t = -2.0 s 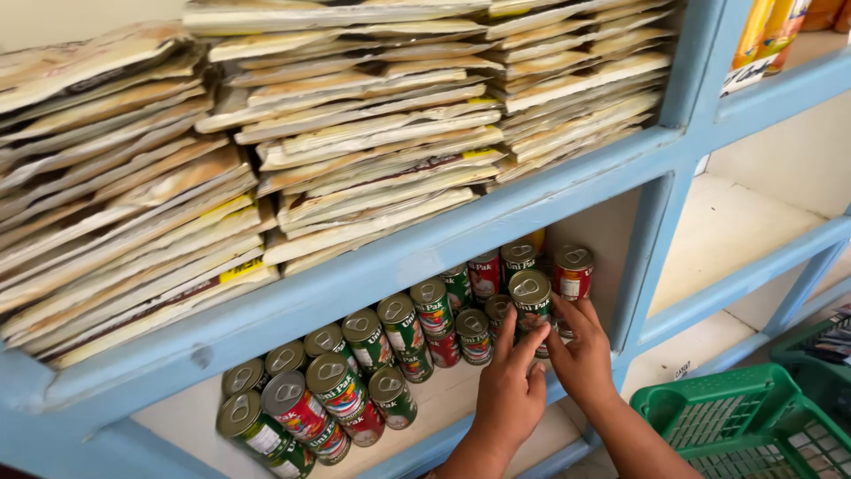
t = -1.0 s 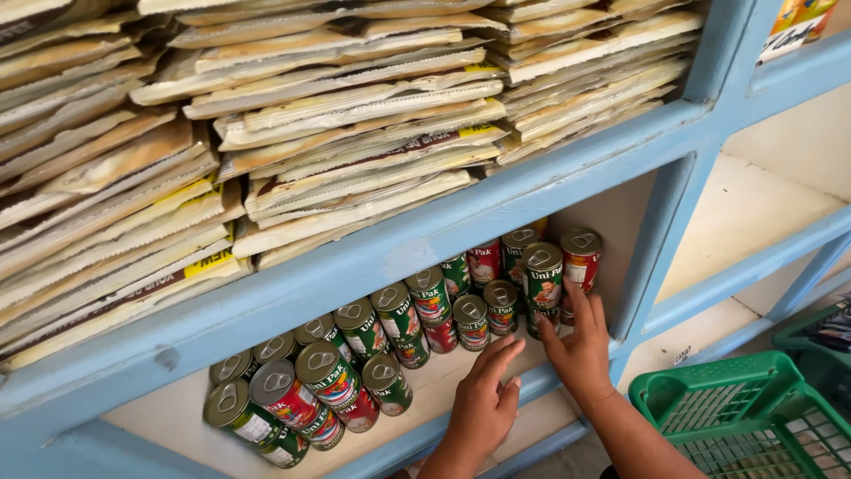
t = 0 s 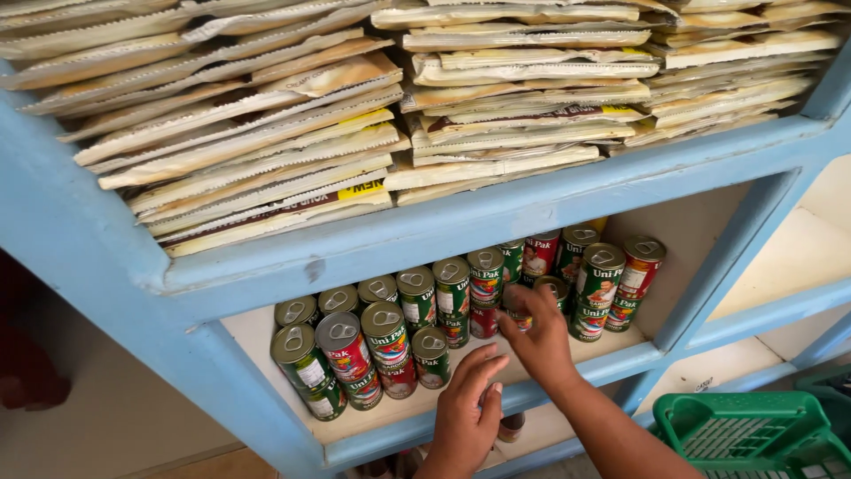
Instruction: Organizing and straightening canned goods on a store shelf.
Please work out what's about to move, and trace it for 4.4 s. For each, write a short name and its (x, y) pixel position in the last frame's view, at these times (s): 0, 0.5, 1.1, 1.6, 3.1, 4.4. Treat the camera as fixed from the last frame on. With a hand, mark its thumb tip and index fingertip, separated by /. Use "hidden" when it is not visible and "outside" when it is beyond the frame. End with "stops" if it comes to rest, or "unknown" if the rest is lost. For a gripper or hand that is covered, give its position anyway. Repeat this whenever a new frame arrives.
green Uni Pak can: (485, 275) (484, 277) (515, 318) (555, 288) (561, 272) (561, 272)
green Uni Pak can: (452, 286) (452, 286) (452, 286) (452, 286) (452, 286) (556, 342)
left hand: (496, 387)/(504, 356) (504, 391)/(511, 354) (507, 382)/(506, 334) (553, 358)/(551, 299) (508, 383)/(511, 346) (544, 396)/(538, 348)
right hand: (500, 316)/(511, 292) (480, 300)/(498, 269) (512, 339)/(524, 303) (556, 317)/(581, 280) (488, 328)/(490, 297) (549, 365)/(566, 328)

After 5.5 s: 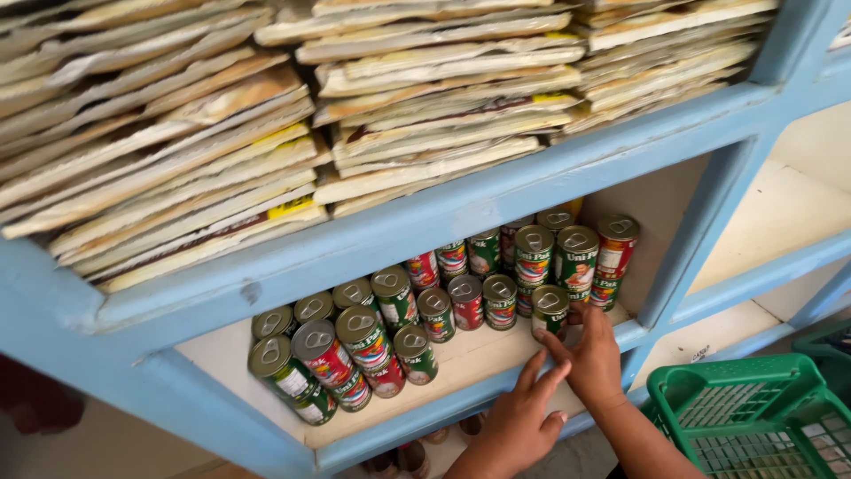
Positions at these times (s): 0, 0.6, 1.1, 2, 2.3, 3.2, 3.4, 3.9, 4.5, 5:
green Uni Pak can: (415, 354) (415, 354) (427, 348) (481, 336) (540, 305) (563, 279) stops
left hand: (564, 420)/(565, 364) (441, 380)/(447, 363) (421, 372)/(421, 349) (500, 383)/(486, 329) (552, 361)/(548, 300) (551, 356)/(546, 295) (519, 385)/(514, 331) (490, 394)/(500, 361) (480, 406)/(489, 373) (439, 387)/(442, 366)
right hand: (540, 336)/(573, 307) (449, 367)/(443, 333) (430, 374)/(434, 339) (499, 359)/(502, 325) (554, 327)/(563, 290) (566, 308)/(591, 263) (564, 307)/(589, 261) (553, 308)/(587, 258) (498, 351)/(497, 330) (459, 353)/(457, 341)

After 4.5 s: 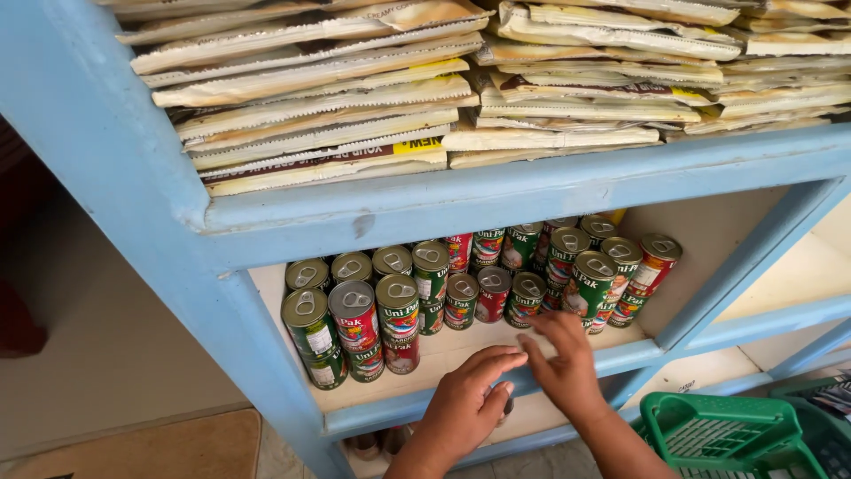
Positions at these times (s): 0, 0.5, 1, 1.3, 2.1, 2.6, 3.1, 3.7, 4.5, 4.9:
green Uni Pak can: (399, 307) (399, 307) (398, 311) (398, 311) (530, 326) (551, 332) stops
red Uni Pak can: (355, 315) (355, 315) (355, 315) (355, 315) hidden hidden hidden hidden (357, 324) (400, 319)
left hand: (508, 388)/(522, 357) (469, 363)/(477, 342) (403, 352)/(396, 320) (410, 355)/(395, 316) (528, 382)/(522, 329) (549, 391)/(542, 333) (533, 390)/(536, 339) (393, 368)/(391, 340) (370, 383)/(340, 342) (414, 380)/(380, 337)
right hand: (525, 340)/(529, 319) (483, 336)/(483, 324) (420, 339)/(422, 304) (414, 351)/(413, 311) (526, 358)/(542, 329) (545, 363)/(564, 339) (550, 359)/(553, 350) (451, 327)/(456, 312) (364, 357)/(370, 307) (410, 347)/(423, 304)

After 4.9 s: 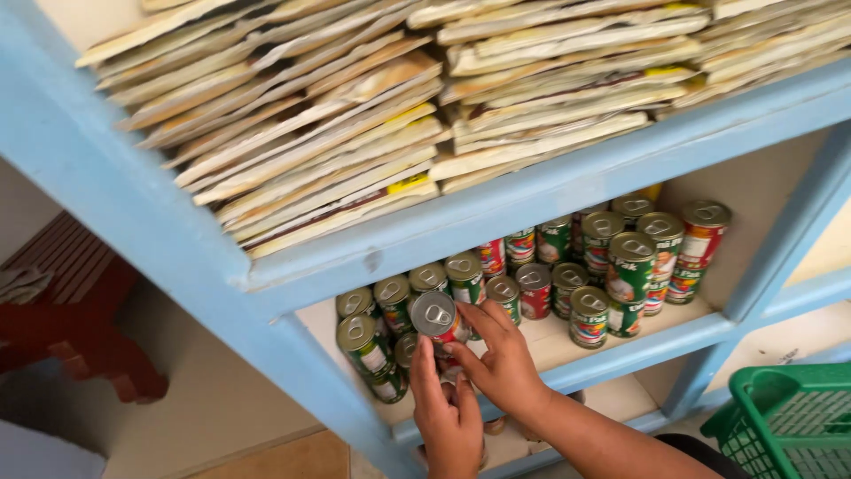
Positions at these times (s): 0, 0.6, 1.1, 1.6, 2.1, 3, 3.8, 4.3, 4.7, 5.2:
red Uni Pak can: (439, 321) (559, 266) (577, 253) (573, 256) stops
green Uni Pak can: (465, 277) (465, 277) (465, 277) (465, 277) (465, 277) (464, 289) (474, 287) (528, 269) (533, 266) (532, 261)
left hand: (461, 376)/(422, 339) (564, 321)/(541, 269) (580, 308)/(566, 263) (557, 339)/(549, 287) (452, 351)/(447, 325) (495, 348)/(461, 300) (500, 344)/(472, 298) (542, 332)/(524, 286) (550, 330)/(526, 288) (548, 337)/(527, 290)
right hand: (450, 345)/(456, 303) (567, 297)/(580, 259) (581, 300)/(596, 251) (571, 309)/(576, 268) (495, 353)/(489, 321) (482, 310)/(480, 275) (495, 308)/(496, 268) (540, 309)/(551, 270) (528, 322)/(530, 286) (523, 306)/(527, 274)

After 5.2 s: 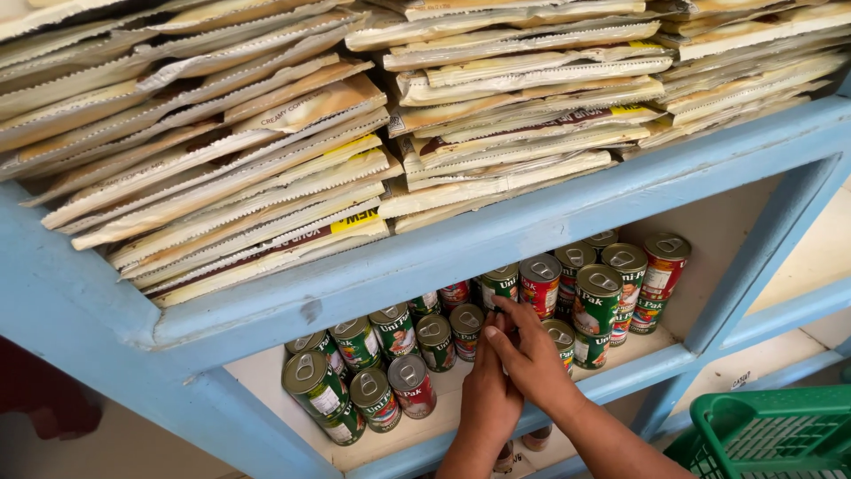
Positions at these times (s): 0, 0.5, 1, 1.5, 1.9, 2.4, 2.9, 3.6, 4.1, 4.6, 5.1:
green Uni Pak can: (394, 330) (394, 330) (395, 323) (415, 321) (514, 327) (547, 316) stops
left hand: (517, 362)/(496, 314) (478, 381)/(471, 341) (409, 387)/(401, 357) (427, 384)/(400, 339) (517, 403)/(495, 342) (549, 389)/(536, 331) (556, 393)/(541, 333) (557, 396)/(542, 334) (493, 403)/(491, 359) (399, 425)/(388, 389) (420, 424)/(404, 371)
right hand: (492, 332)/(496, 298) (468, 347)/(467, 316) (398, 342)/(401, 306) (418, 351)/(423, 307) (517, 361)/(533, 313) (553, 350)/(578, 302) (577, 361)/(618, 332) (566, 356)/(606, 322) (513, 392)/(519, 372) (430, 421)/(434, 370) (419, 409)/(420, 365)

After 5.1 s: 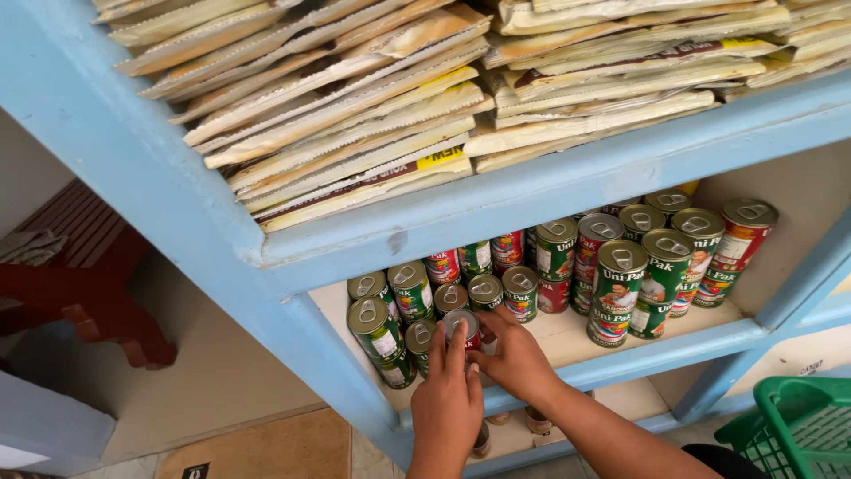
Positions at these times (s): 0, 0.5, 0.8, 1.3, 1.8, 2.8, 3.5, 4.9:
red Uni Pak can: (461, 335) (513, 333) (535, 329) (558, 320) (566, 309) (559, 321) stops
green Uni Pak can: (411, 289) (411, 289) (411, 289) (411, 289) (411, 289) (411, 289) (401, 295) (504, 300)
left hand: (473, 369)/(460, 319) (509, 364)/(507, 320) (529, 361)/(523, 316) (551, 363)/(549, 314) (561, 358)/(560, 304) (416, 367)/(375, 330) (440, 363)/(412, 317) (513, 379)/(513, 314)
right hand: (471, 357)/(473, 317) (523, 356)/(530, 315) (548, 363)/(559, 336) (557, 381)/(554, 355) (562, 373)/(562, 345) (414, 350)/(408, 319) (401, 318)/(409, 281) (516, 346)/(519, 301)

